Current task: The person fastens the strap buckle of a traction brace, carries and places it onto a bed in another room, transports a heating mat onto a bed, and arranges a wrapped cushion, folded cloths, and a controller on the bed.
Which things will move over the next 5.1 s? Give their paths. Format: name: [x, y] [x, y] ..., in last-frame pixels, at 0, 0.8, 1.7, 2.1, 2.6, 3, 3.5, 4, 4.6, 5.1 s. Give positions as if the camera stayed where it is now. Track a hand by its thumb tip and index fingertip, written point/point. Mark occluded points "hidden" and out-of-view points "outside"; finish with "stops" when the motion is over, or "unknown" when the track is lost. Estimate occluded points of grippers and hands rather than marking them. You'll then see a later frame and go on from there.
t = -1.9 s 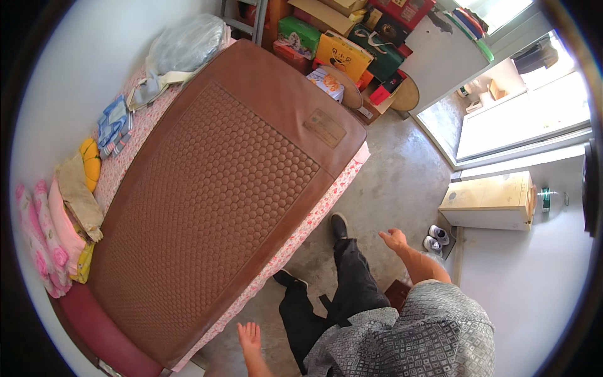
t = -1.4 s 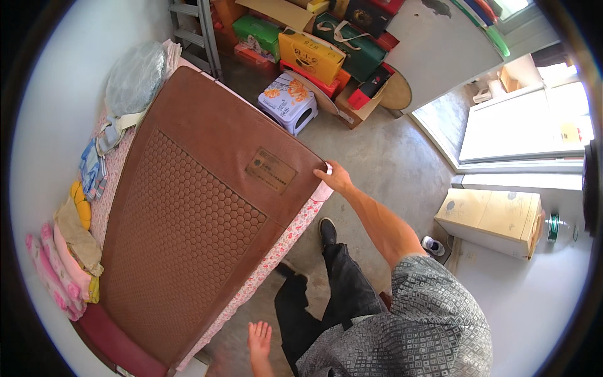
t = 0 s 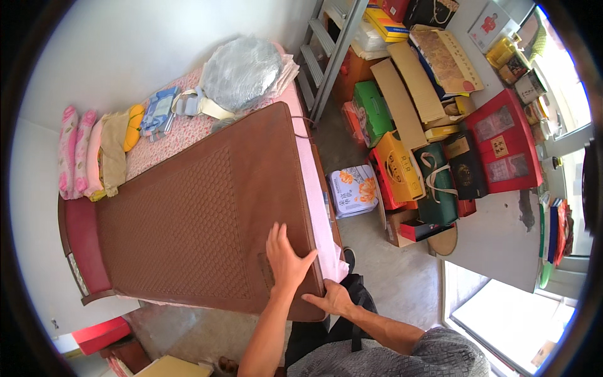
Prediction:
brown heating mat: [215, 219] [195, 205] [184, 200] [194, 197] [219, 216] stops
brown cord with bagged controller: [303, 127] [303, 127] [277, 106] [292, 54] [302, 72] [298, 74] [322, 143] [316, 163] [324, 148] [295, 82]
cream and grey traction brace: [190, 104] [190, 104] [190, 104] [190, 104] [190, 104] [190, 104] [190, 104] [187, 103] [190, 102] [190, 130]
left hand: [314, 251]/[284, 225] [265, 228]/[249, 186] [246, 237]/[227, 199] [266, 238]/[247, 198] [315, 225]/[304, 198] [321, 218]/[311, 199] [241, 129]/[233, 129] [235, 114]/[227, 119] [179, 101]/[185, 99] [197, 213]/[194, 215]
right hand: [305, 298]/[323, 288] [304, 211]/[309, 205] [279, 113]/[275, 114] [290, 56]/[278, 55] [324, 80]/[321, 74] [315, 100]/[306, 89] [324, 172]/[316, 163] [320, 195]/[314, 186] [343, 169]/[342, 161] [300, 72]/[298, 67]

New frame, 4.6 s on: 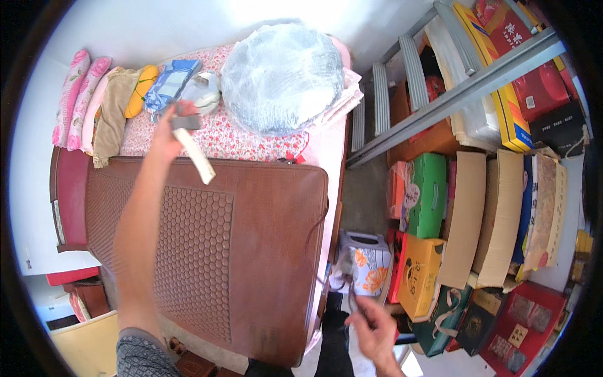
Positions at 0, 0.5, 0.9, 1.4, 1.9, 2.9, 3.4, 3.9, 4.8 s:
brown cord with bagged controller: [345, 278] [344, 232] [276, 92] [246, 112] [221, 156] [259, 148] [248, 148] stops
cream and grey traction brace: [200, 96] [193, 132] [178, 136] [178, 136] [178, 136] [178, 136] [178, 136] [174, 139] [119, 275]
left hand: [174, 103]/[185, 102] [176, 242]/[174, 240] [269, 214]/[296, 226] [330, 98]/[333, 90] [247, 160]/[248, 158] [284, 231]/[262, 195] [281, 228]/[262, 194] [184, 204]/[165, 191] [105, 283]/[110, 284]
right hand: [353, 316]/[358, 301] [367, 178]/[365, 161] outside [188, 36]/[130, 33] [271, 151]/[264, 135] [326, 159]/[329, 157] [309, 173]/[316, 141] [285, 267]/[289, 243] [284, 265]/[289, 240]

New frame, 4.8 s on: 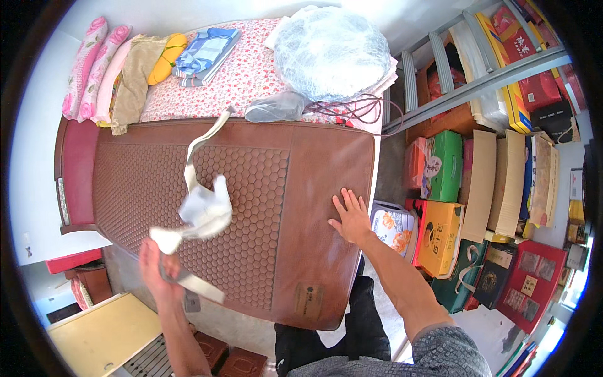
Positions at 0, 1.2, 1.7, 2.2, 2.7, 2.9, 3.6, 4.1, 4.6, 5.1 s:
cream and grey traction brace: [207, 212] outside outside outside outside outside outside outside outside outside
left hand: [150, 242]/[155, 243] outside [221, 371]/[228, 330] outside [318, 365]/[331, 350] [320, 346]/[324, 339] [259, 348]/[264, 343] [242, 348]/[255, 338] [198, 347]/[228, 337] outside
right hand: [332, 221]/[337, 197] [297, 320]/[283, 317] [376, 313]/[343, 318] [380, 376]/[336, 376] [408, 375]/outside outside [386, 320]/[376, 324] [387, 326]/[371, 318] [410, 338]/[385, 331] [407, 374]/[370, 370]

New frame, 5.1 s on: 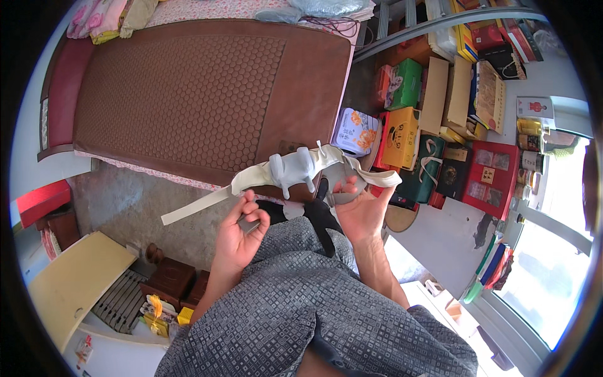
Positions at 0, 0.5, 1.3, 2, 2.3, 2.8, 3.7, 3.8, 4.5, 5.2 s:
left hand: [238, 200]/[247, 193] [274, 187]/[282, 199] [276, 193]/[278, 209] [299, 197]/[297, 171] [301, 196]/[297, 170] [300, 190]/[296, 165] [301, 186]/[297, 160] [301, 186]/[297, 160] [301, 184]/[299, 157] [288, 184]/[282, 174]
right hand: [397, 181]/[362, 170] [354, 185]/[327, 176] [294, 181]/[292, 187] [328, 166]/[307, 161] [325, 165]/[305, 157] [327, 163]/[307, 153] [320, 160]/[305, 147] [320, 160]/[304, 147] [320, 158]/[302, 146] [333, 153]/[319, 145]

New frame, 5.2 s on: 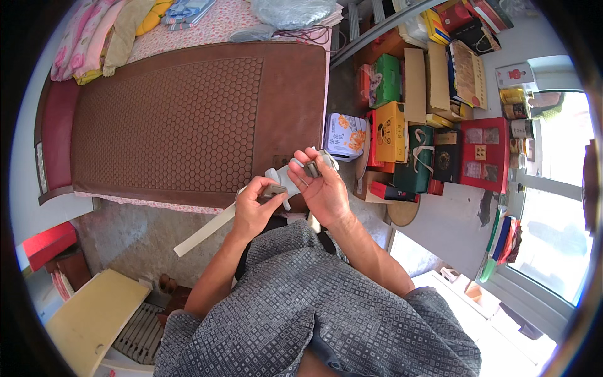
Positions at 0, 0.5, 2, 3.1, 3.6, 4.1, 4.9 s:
left hand: [285, 195]/[278, 187] [274, 197]/[276, 174] [283, 191]/[284, 186] [283, 192]/[285, 186] [280, 193]/[280, 185] [285, 194]/[287, 186] [290, 206]/[283, 186]
right hand: [323, 159]/[309, 153] [309, 177]/[295, 175] [314, 176]/[300, 176] [310, 176]/[300, 177] [309, 176]/[296, 176] [308, 177]/[293, 177] [314, 170]/[299, 169]

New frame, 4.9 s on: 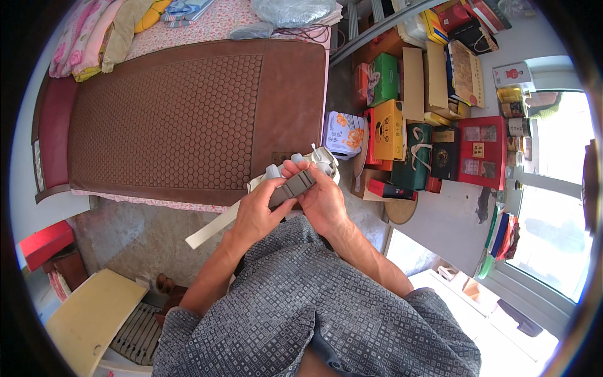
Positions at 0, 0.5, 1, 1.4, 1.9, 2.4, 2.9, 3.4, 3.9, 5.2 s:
left hand: [292, 201]/[285, 181] [280, 187]/[282, 192] [282, 184]/[289, 194] [280, 187]/[285, 196] [279, 182]/[290, 195] [276, 184]/[288, 203] [276, 183]/[289, 194] [280, 193]/[292, 193] [281, 203]/[285, 189] [285, 207]/[284, 191]
right hand: [315, 165]/[300, 164] [306, 174]/[297, 171] [301, 180]/[294, 176] [298, 184]/[289, 179] [296, 183]/[290, 188] [299, 177]/[296, 189] [306, 175]/[295, 183] [310, 176]/[296, 181] [311, 185]/[301, 181] [307, 197]/[304, 183]

